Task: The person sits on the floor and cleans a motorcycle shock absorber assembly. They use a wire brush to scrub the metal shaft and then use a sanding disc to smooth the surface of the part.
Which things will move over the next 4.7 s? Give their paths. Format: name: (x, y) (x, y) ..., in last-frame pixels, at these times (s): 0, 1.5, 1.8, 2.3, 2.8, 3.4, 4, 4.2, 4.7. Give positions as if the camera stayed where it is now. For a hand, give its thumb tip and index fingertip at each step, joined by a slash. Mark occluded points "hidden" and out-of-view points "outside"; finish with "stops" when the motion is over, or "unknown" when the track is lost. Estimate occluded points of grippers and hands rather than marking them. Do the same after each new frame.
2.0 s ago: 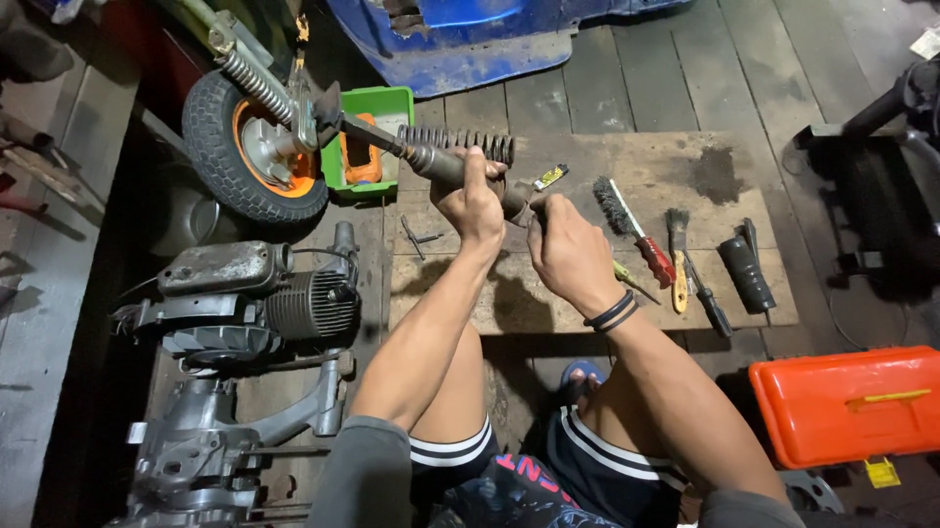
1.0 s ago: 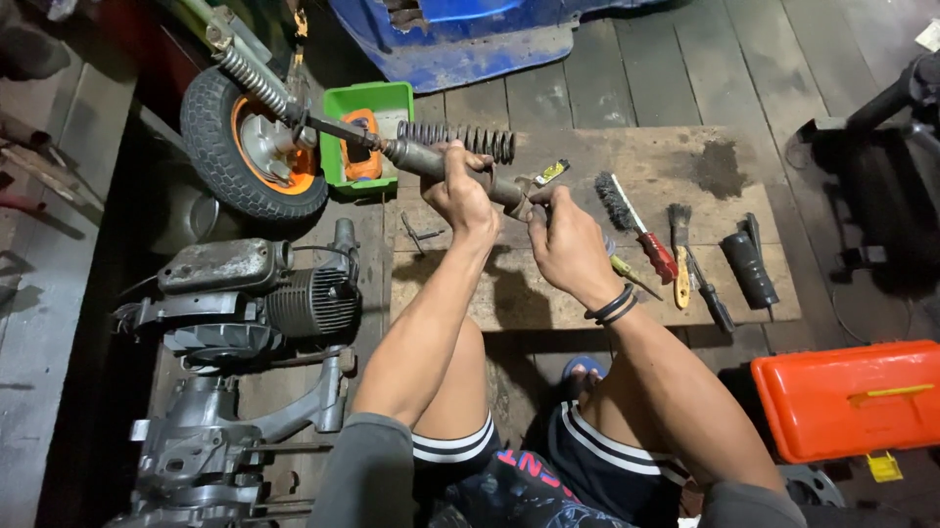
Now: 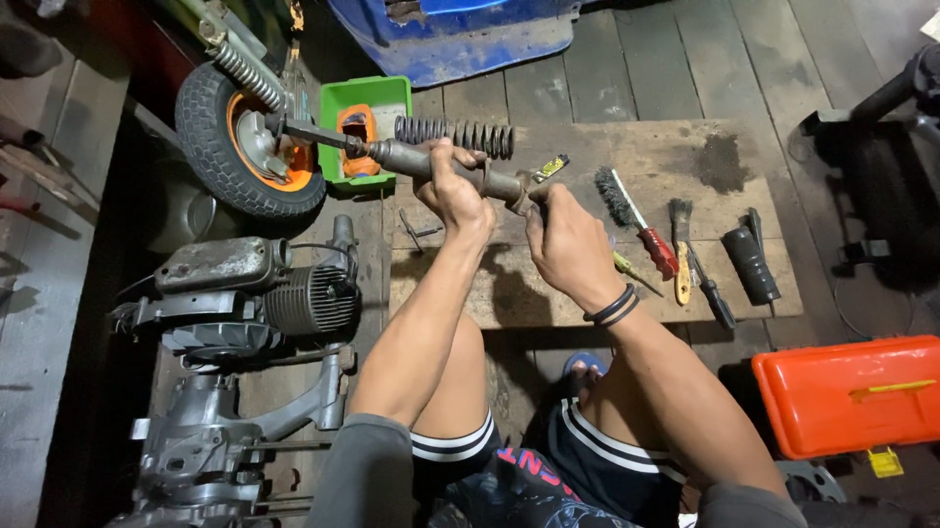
metal shock absorber body: (414, 161) (429, 158) (433, 159) (436, 154) (440, 142) (457, 142) (466, 141) stops
small dark sanding piece: (538, 205) (542, 212) (539, 211) (555, 212) (553, 219) (552, 222) (557, 224) stops
left hand: (446, 143)/(447, 152) (470, 145)/(467, 157) (470, 146)/(465, 154) (475, 144)/(475, 160) (472, 135)/(480, 166) (490, 140)/(493, 174) (502, 143)/(501, 174) stops
right hand: (530, 214)/(533, 201) (536, 220)/(541, 210) (534, 221)/(539, 209) (545, 218)/(554, 207) (544, 227)/(546, 211) (540, 228)/(543, 217) (548, 232)/(549, 222) stops

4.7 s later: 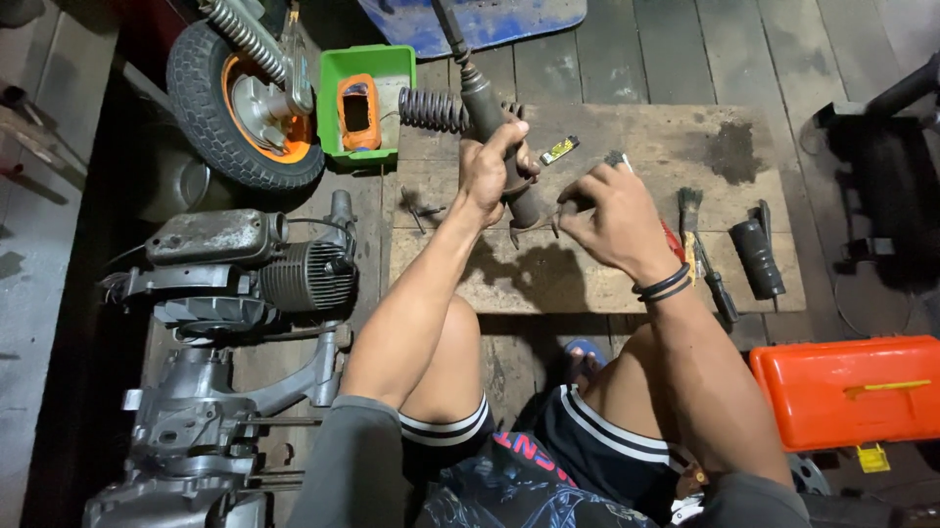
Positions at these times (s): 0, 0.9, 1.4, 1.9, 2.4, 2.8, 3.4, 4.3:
left hand: (524, 120)/(524, 145) (521, 119)/(521, 148) (510, 120)/(511, 148) (515, 120)/(516, 149) (510, 120)/(506, 137) (514, 124)/(510, 142) (516, 123)/(515, 148) (520, 127)/(521, 159)
right hand: (563, 218)/(570, 204) (562, 221)/(567, 211) (579, 205)/(577, 200) (561, 209)/(564, 201) (562, 211)/(563, 203) (562, 217)/(562, 212) (564, 213)/(570, 202) (561, 221)/(568, 212)

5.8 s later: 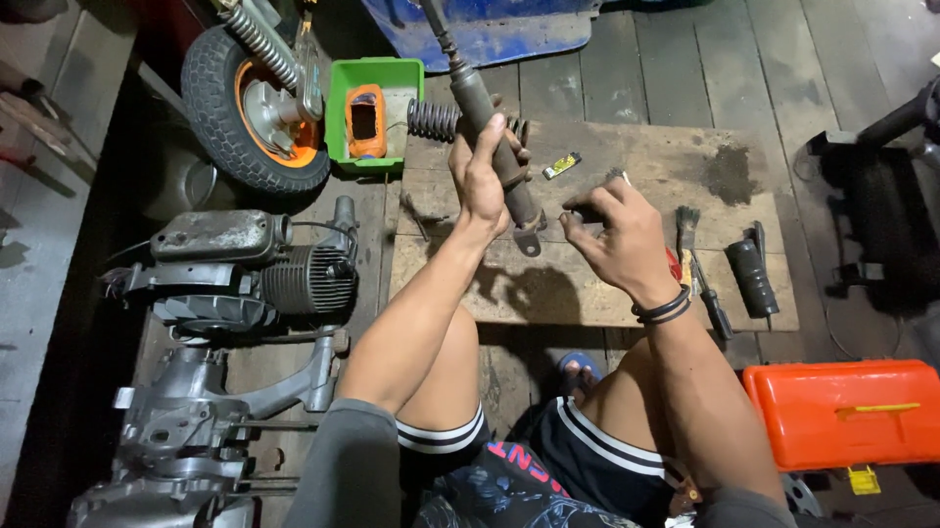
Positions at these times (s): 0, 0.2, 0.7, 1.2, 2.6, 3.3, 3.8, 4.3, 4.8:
metal shock absorber body: (479, 111) (478, 110) (490, 112) (495, 115) (506, 123) (497, 122) (495, 118) (511, 128) (514, 131)
small dark sanding piece: (585, 214) (580, 216) (568, 219) (572, 222) (567, 233) (573, 223) (577, 222) (575, 227) (570, 232)
left hand: (497, 115)/(499, 122) (497, 115)/(506, 112) (509, 121)/(520, 141) (513, 124)/(517, 138) (528, 130)/(524, 144) (523, 129)/(521, 150) (520, 123)/(519, 142) (533, 135)/(527, 149) (537, 142)/(531, 141)
right hand: (572, 216)/(574, 207) (567, 219)/(567, 210) (552, 218)/(559, 212) (556, 224)/(561, 217) (554, 237)/(564, 230) (559, 226)/(566, 221) (564, 223)/(570, 215) (563, 229)/(569, 222) (557, 236)/(564, 228)

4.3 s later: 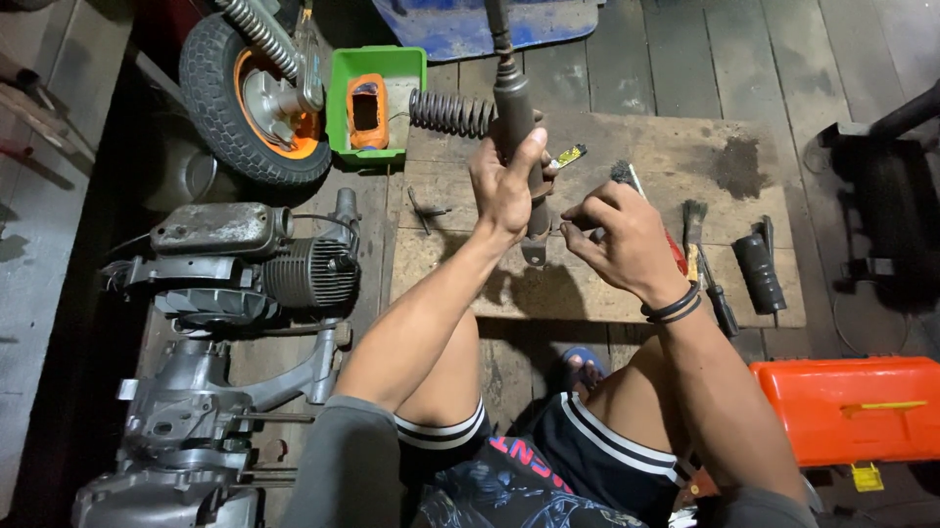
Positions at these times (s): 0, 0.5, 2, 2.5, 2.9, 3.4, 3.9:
metal shock absorber body: (515, 120) (519, 123) (470, 110) (470, 101) stops
small dark sanding piece: (580, 223) (575, 228) (580, 203) (587, 208) (576, 212) stops
left hand: (538, 128)/(532, 142) (543, 135)/(536, 133) (492, 106)/(492, 123) (493, 105)/(493, 126) (500, 105)/(500, 126) stops
right hand: (568, 224)/(574, 218) (562, 232)/(569, 223) (581, 198)/(589, 199) (571, 207)/(577, 198) (558, 214)/(564, 202) (557, 215)/(563, 208) (560, 218)/(569, 209)

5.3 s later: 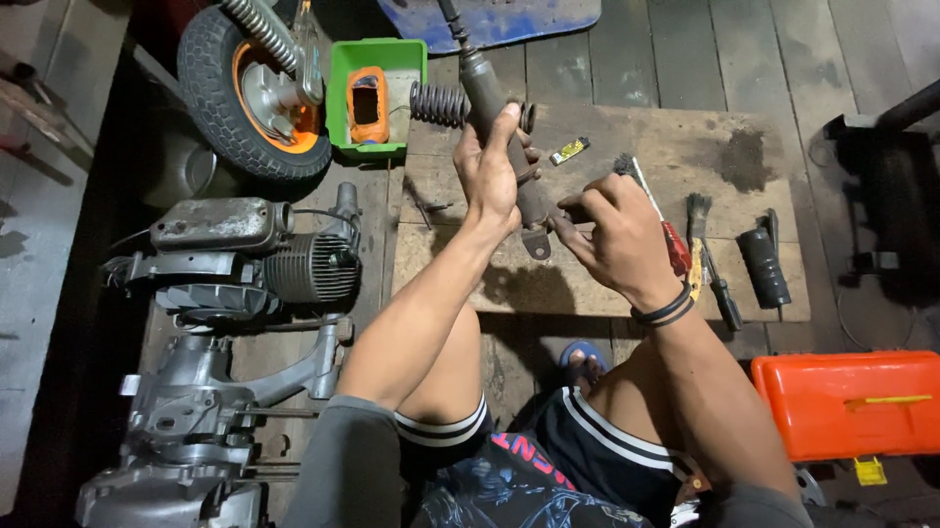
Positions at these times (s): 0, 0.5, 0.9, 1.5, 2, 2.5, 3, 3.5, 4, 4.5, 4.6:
metal shock absorber body: (486, 100) (483, 100) (481, 101) (475, 99) (478, 102) (480, 102) (480, 103) (490, 103) (489, 103) (504, 108) (504, 105)
small dark sanding piece: (574, 216) (576, 213) (579, 213) (576, 210) (575, 212) (576, 215) (576, 215) (578, 218) (574, 223) (577, 225) (594, 221)
left hand: (512, 106)/(510, 128) (507, 106)/(503, 123) (505, 106)/(501, 124) (501, 106)/(500, 123) (503, 106)/(499, 122) (506, 108)/(502, 124) (504, 109)/(502, 125) (517, 110)/(512, 130) (514, 112)/(511, 132) (530, 116)/(525, 135) (529, 115)/(524, 132)
right hand: (557, 215)/(565, 206) (558, 212)/(565, 203) (566, 209)/(573, 202) (559, 207)/(569, 201) (561, 210)/(569, 204) (561, 212)/(569, 206) (562, 215)/(568, 206) (564, 219)/(569, 211) (563, 224)/(565, 214) (570, 223)/(570, 217) (578, 217)/(578, 210)

